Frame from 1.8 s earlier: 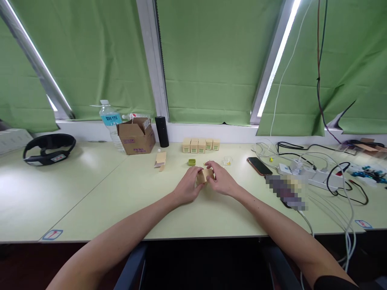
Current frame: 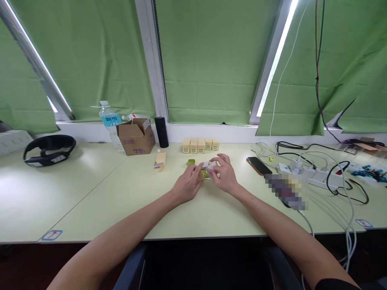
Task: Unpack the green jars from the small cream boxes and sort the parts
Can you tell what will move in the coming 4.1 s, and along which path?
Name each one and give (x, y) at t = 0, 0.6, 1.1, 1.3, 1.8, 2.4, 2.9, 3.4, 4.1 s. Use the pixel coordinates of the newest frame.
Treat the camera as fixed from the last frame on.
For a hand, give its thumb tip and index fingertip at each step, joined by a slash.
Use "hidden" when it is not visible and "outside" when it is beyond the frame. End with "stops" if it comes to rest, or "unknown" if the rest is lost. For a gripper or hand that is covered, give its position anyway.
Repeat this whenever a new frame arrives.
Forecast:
small cream box with green label: (203, 172) (203, 173) (196, 169) (191, 168) (195, 167) (204, 166) stops
green jar body: (204, 173) (205, 173) (215, 163) (215, 165) (211, 174) stops
clear plastic jar cover: hidden hidden (213, 168) (214, 170) (211, 179) stops
left hand: (201, 181)/(203, 164) (202, 182)/(204, 164) (196, 178)/(198, 160) (191, 171)/(190, 156) (190, 164)/(194, 160) (200, 174)/(199, 160) (200, 174)/(200, 163) (199, 180)/(200, 164) (201, 181)/(200, 163)
right hand: (209, 171)/(214, 180) (207, 176)/(206, 176) (218, 159)/(218, 162) (218, 158)/(220, 162) (210, 168)/(208, 165) (211, 162)/(208, 164) (208, 164)/(207, 165) stops

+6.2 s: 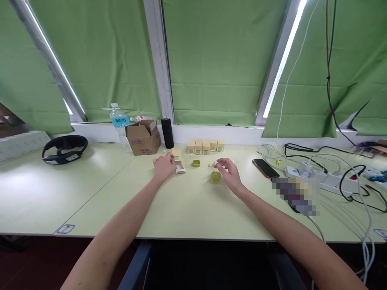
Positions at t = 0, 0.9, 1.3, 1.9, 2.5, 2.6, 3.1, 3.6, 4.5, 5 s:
green jar body: (215, 176) (215, 176) (215, 176) (215, 176) (215, 176) (215, 176) (215, 176) (217, 174) (204, 166) (202, 170)
left hand: (172, 161)/(174, 160) (184, 169)/(184, 169) (167, 158)/(169, 153) (165, 162)/(163, 163) (161, 157)/(162, 151) (160, 156)/(160, 149) (199, 173)/(203, 164) (214, 177)/(215, 171) (202, 160)/(199, 164) (202, 164)/(199, 168)
right hand: (217, 164)/(218, 163) (217, 169)/(216, 167) (216, 171)/(214, 169) (215, 172)/(214, 169) (216, 171)/(214, 168) (216, 172)/(214, 169) (224, 169)/(219, 166) (214, 180)/(214, 172) (212, 182)/(212, 168) (214, 182)/(211, 168)

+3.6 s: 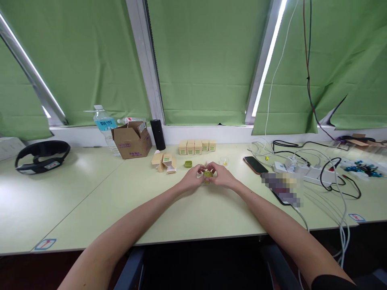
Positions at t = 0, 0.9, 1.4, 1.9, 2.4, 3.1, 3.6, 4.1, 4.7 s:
green jar body: (208, 173) (195, 167) (194, 171) (194, 171) (194, 171) (195, 172) (195, 171) (197, 175) (198, 171)
clear plastic jar cover: (208, 179) (204, 178) (206, 177) (233, 161) (230, 161) stops
left hand: (206, 177)/(207, 170) (194, 160)/(191, 165) (194, 164)/(192, 168) (195, 164)/(192, 169) (195, 165)/(192, 169) (196, 166)/(192, 169) (197, 168)/(194, 170) (199, 173)/(197, 174) (204, 172)/(206, 165)
right hand: (207, 179)/(206, 171) (205, 182)/(204, 167) (206, 181)/(203, 168) (236, 164)/(233, 155) (231, 165)/(230, 154) (232, 165)/(231, 153) (203, 177)/(198, 170) (203, 176)/(197, 175) (204, 174)/(199, 171)

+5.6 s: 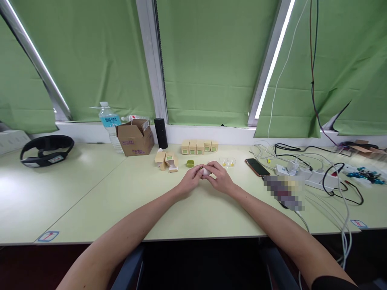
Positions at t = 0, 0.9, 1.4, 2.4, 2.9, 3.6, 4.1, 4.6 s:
white jar insert: (205, 172) (208, 166) (217, 161) stops
left hand: (206, 169)/(210, 170) (206, 176)/(206, 170) (204, 177)/(204, 169) (204, 177)/(204, 169) (204, 177)/(204, 168) (204, 178)/(205, 165) (203, 174)/(205, 173) (199, 175)/(204, 176)
right hand: (204, 175)/(200, 166) (206, 168)/(205, 164) (215, 160)/(214, 158) (217, 165)/(216, 162) (217, 159)/(214, 153) (202, 175)/(205, 167) (204, 175)/(206, 166) (203, 177)/(203, 168)

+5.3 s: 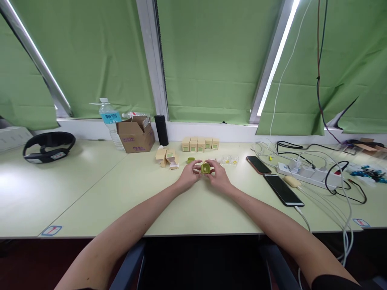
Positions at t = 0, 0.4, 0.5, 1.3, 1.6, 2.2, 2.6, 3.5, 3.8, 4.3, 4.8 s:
green jar body: (206, 168) (204, 171) (203, 169) (205, 175) (204, 173) (199, 175) (196, 174) (185, 164) (182, 161) stops
tiny yellow-green jar part: hidden hidden (203, 169) (207, 175) (207, 173) (205, 162) (199, 162) stops
left hand: (203, 175)/(203, 162) (204, 177)/(203, 166) (202, 176)/(202, 166) (208, 183)/(207, 169) (206, 180)/(205, 175) (201, 182)/(201, 172) (196, 181)/(198, 172) unknown
right hand: (206, 174)/(204, 163) (207, 175)/(204, 167) (207, 173)/(204, 169) (208, 176)/(206, 178) (209, 175)/(206, 177) (207, 163)/(206, 164) (201, 163)/(201, 163) (206, 176)/(204, 176) (206, 176)/(204, 176) (216, 162)/(212, 163) (210, 151)/(206, 147)

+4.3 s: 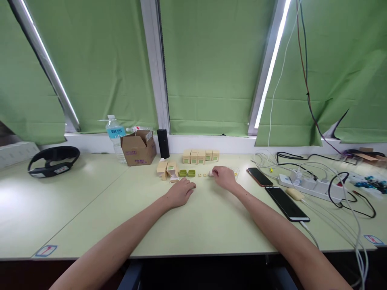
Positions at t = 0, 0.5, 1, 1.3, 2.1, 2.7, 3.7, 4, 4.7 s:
small closed cream box: (201, 158) (201, 158) (201, 158) (201, 158) (202, 158) (207, 186) stops
left hand: (193, 190)/(195, 191) (192, 190)/(195, 190) (192, 190)/(195, 190) (192, 190)/(195, 190) (192, 190)/(196, 189) (194, 183)/(199, 181) (195, 191)/(200, 189) (195, 189)/(201, 182) (195, 192)/(201, 188)
right hand: (217, 174)/(213, 175) (211, 163)/(207, 158) (212, 163)/(207, 155) (207, 165)/(202, 156) (203, 161)/(202, 156) (209, 196)/(212, 178) (214, 190)/(212, 183) (216, 192)/(213, 181) (219, 190)/(213, 179)

